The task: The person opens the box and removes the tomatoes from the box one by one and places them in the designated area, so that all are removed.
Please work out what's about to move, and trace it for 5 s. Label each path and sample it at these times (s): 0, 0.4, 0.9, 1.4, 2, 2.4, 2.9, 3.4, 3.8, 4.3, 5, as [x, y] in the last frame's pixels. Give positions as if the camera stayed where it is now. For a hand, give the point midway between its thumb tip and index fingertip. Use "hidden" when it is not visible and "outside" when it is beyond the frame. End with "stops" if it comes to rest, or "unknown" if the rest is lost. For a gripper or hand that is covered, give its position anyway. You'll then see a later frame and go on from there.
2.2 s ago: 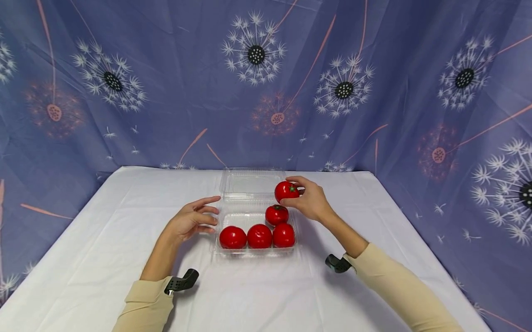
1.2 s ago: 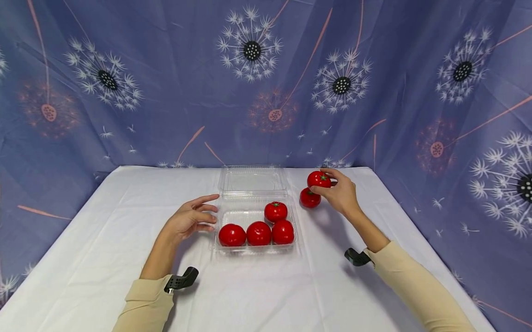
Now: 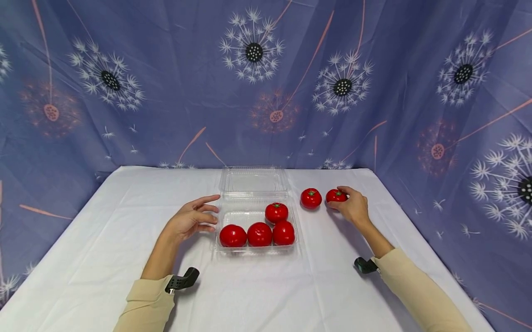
right hand: [337, 195] [339, 196] [337, 195] [332, 184] [287, 194] [276, 203] [274, 211] [272, 213] stops

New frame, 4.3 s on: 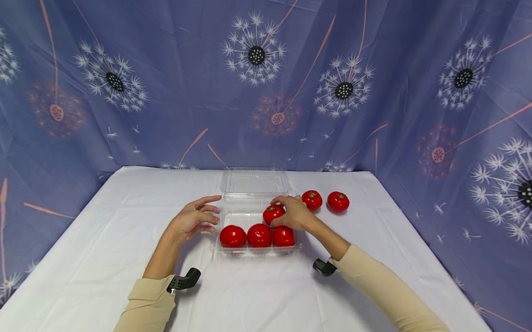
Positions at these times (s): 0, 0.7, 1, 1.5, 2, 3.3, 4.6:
red tomato: [274, 215] [273, 214] [273, 210] [279, 201] [288, 197] [317, 208] [318, 218]
right hand: [271, 216] [270, 215] [271, 211] [276, 200] [286, 196] [317, 208] [317, 219]

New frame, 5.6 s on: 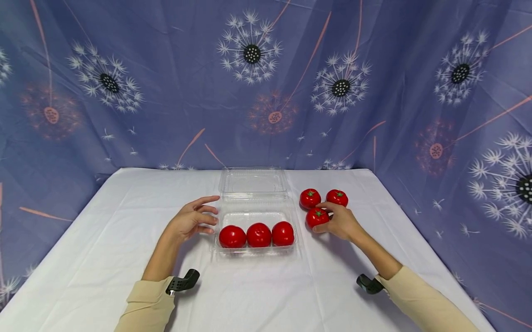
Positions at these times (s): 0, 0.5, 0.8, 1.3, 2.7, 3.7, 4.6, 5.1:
red tomato: [232, 237] [232, 237] [232, 237] [232, 237] [232, 237] [232, 237] [232, 235] [232, 225]
right hand: [316, 219] [317, 221] [317, 220] [316, 206] [249, 217] [232, 236] [232, 238] [232, 228]

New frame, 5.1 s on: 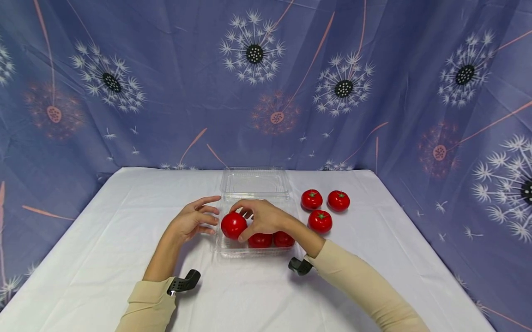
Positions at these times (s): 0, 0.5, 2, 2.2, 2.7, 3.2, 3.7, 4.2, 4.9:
red tomato: [234, 226] [240, 222] [236, 223] [236, 223] [237, 220] [244, 216] [255, 211] [267, 204] [294, 199]
right hand: [233, 229] [243, 217] [232, 226] [230, 225] [232, 224] [239, 218] [249, 213] [262, 205] [291, 199]

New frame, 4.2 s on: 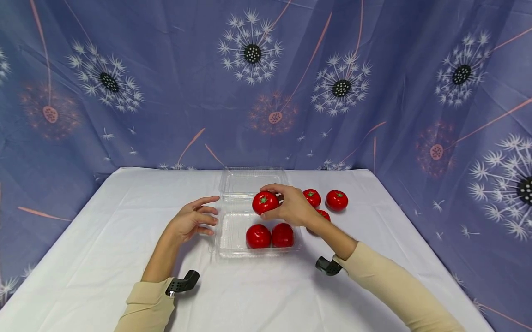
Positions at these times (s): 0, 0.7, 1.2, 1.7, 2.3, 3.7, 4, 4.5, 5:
red tomato: [265, 204] [293, 198] [316, 198] [334, 202] [345, 211] [345, 220] stops
right hand: [260, 205] [289, 198] [313, 197] [333, 202] [344, 210] [346, 219] stops

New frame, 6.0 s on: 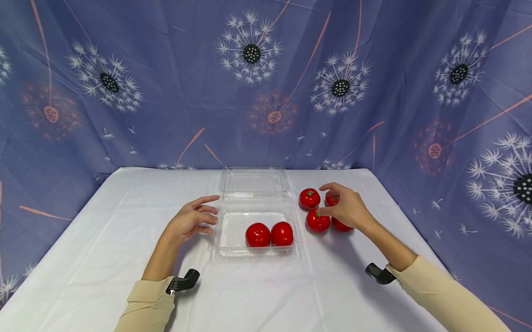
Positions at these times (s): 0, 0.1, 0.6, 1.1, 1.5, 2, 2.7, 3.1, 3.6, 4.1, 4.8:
red tomato: [258, 235] [258, 235] [258, 235] [258, 235] [258, 235] [258, 235] [257, 235] [257, 234] [256, 225] [257, 218] [257, 215]
right hand: [320, 201] [316, 201] [290, 206] [265, 217] [252, 227] [250, 230] [248, 235] [250, 236] [249, 225] [250, 217] [251, 212]

